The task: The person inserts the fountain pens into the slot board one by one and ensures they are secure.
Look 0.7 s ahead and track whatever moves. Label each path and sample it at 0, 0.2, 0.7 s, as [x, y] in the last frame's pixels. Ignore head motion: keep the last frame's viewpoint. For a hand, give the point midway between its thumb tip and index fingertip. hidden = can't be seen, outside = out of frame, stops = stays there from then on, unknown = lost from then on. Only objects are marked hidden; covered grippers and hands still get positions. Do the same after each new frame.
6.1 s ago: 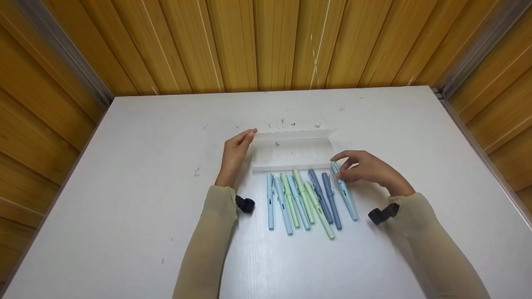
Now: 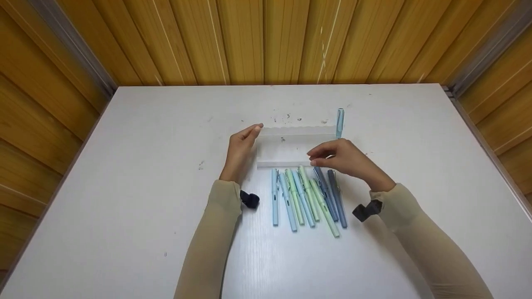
right hand: [314, 163] [310, 171] [305, 185]

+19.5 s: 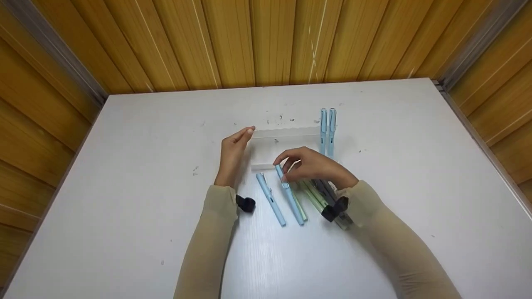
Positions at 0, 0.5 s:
light blue fountain pen: [290, 195] [295, 177]
right hand: [283, 176] [291, 158]

